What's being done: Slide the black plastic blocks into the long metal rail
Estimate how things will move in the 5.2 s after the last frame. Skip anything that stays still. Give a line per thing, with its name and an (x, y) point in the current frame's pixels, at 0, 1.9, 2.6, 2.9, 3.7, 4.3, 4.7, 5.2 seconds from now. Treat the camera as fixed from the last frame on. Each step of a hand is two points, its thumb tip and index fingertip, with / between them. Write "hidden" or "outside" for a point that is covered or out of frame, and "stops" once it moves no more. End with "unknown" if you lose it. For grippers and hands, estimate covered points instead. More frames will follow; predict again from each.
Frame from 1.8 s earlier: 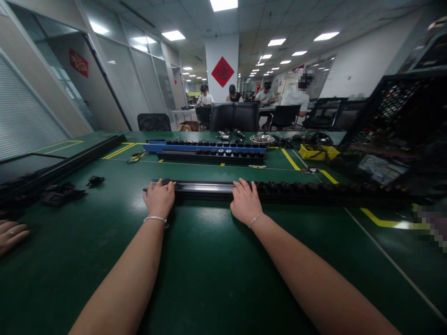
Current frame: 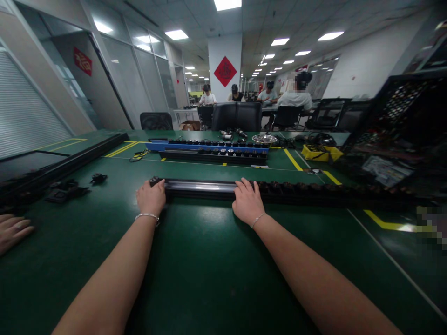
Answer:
black plastic socket block: (155, 182) (122, 189) (111, 201) (111, 201) hidden hidden hidden hidden
left hand: (163, 183)/(162, 183) (128, 186)/(123, 191) (137, 181)/(128, 176) (187, 182)/(184, 171) (221, 199)/(216, 188) (217, 200)/(217, 186) stops
right hand: (236, 199)/(233, 190) (236, 199)/(233, 190) (237, 199)/(233, 191) (236, 199)/(233, 190) (235, 198)/(231, 187) (253, 190)/(250, 181) (249, 192)/(246, 182) (245, 194)/(242, 181)

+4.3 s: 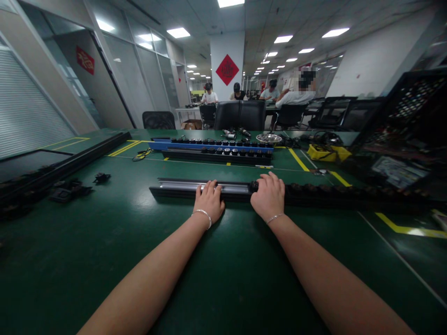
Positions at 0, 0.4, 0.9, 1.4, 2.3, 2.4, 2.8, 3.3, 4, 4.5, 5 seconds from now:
black plastic socket block with white markings: (254, 187) (251, 187) (246, 187) (243, 186) (231, 187) (231, 187) (229, 186) (228, 186) (226, 185) (224, 185) (220, 185)
left hand: (222, 201)/(221, 186) (222, 200)/(221, 187) (221, 200)/(222, 187) (221, 200)/(221, 186) (222, 203)/(229, 192) (224, 204)/(233, 193) (225, 205)/(236, 191) (225, 204)/(233, 189) (224, 203)/(232, 189) (224, 201)/(231, 187) (220, 197)/(226, 187)
right hand: (259, 191)/(256, 182) (255, 193)/(251, 182) (251, 195)/(247, 182) (247, 197)/(247, 179) (241, 201)/(238, 182) (240, 202)/(237, 183) (238, 204)/(233, 184) (240, 204)/(232, 185) (241, 202)/(237, 185) stops

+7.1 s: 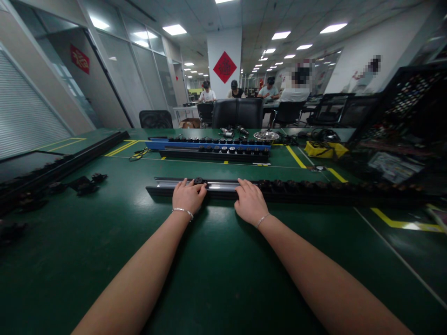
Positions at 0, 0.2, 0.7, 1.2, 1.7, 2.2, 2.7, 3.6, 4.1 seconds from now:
black plastic socket block with white markings: (199, 181) (198, 181) (195, 182) (191, 181) (185, 181) (182, 181) (175, 181) (161, 181) (158, 181)
left hand: (204, 187)/(204, 185) (203, 187)/(203, 185) (200, 186)/(200, 185) (196, 185)/(197, 185) (191, 184)/(191, 187) (187, 184)/(187, 188) (180, 183)/(180, 186) (166, 182)/(170, 183) (164, 182)/(167, 182)

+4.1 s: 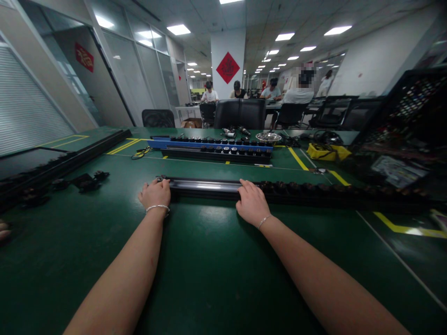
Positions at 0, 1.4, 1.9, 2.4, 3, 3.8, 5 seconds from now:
black plastic socket block with white markings: (160, 180) (150, 180) hidden hidden (125, 192) stops
left hand: (165, 180)/(168, 181) (152, 180)/(158, 180) unknown
right hand: (240, 200)/(237, 192) (241, 200)/(237, 191) (241, 200)/(237, 191) (241, 200)/(237, 191) (241, 200)/(237, 191) (245, 188)/(250, 181) (251, 185)/(254, 177)

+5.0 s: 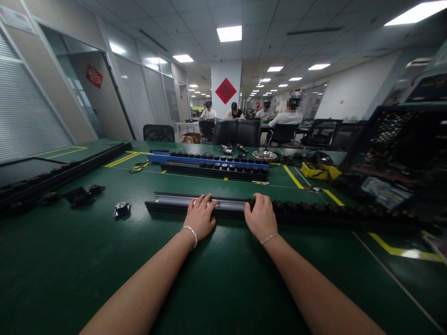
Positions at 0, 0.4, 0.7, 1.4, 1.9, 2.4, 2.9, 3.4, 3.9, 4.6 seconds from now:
black plastic socket block: (252, 203) (245, 204) (239, 204) (229, 203) (225, 203) (224, 202) (223, 202) (221, 202) (216, 201) (209, 200)
right hand: (249, 204)/(252, 196) (244, 205)/(243, 200) (241, 207)/(239, 200) (232, 213)/(231, 201) (235, 220)/(231, 199) (234, 222)/(228, 199) (235, 221)/(230, 200) (234, 221)/(230, 202) (236, 220)/(231, 203) (238, 219)/(233, 204)

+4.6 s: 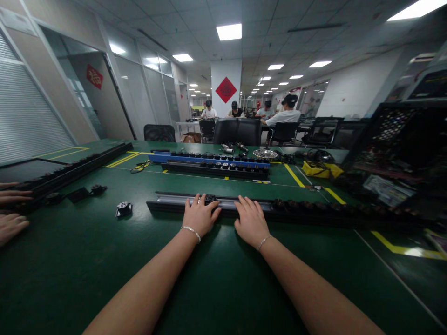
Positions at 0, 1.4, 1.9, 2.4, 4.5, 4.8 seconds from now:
black plastic socket block: (210, 199) (195, 198) (187, 197) (178, 195) hidden hidden
left hand: (219, 210)/(218, 202) (203, 203)/(202, 201) (193, 199)/(193, 200) (182, 198)/(184, 199) unknown

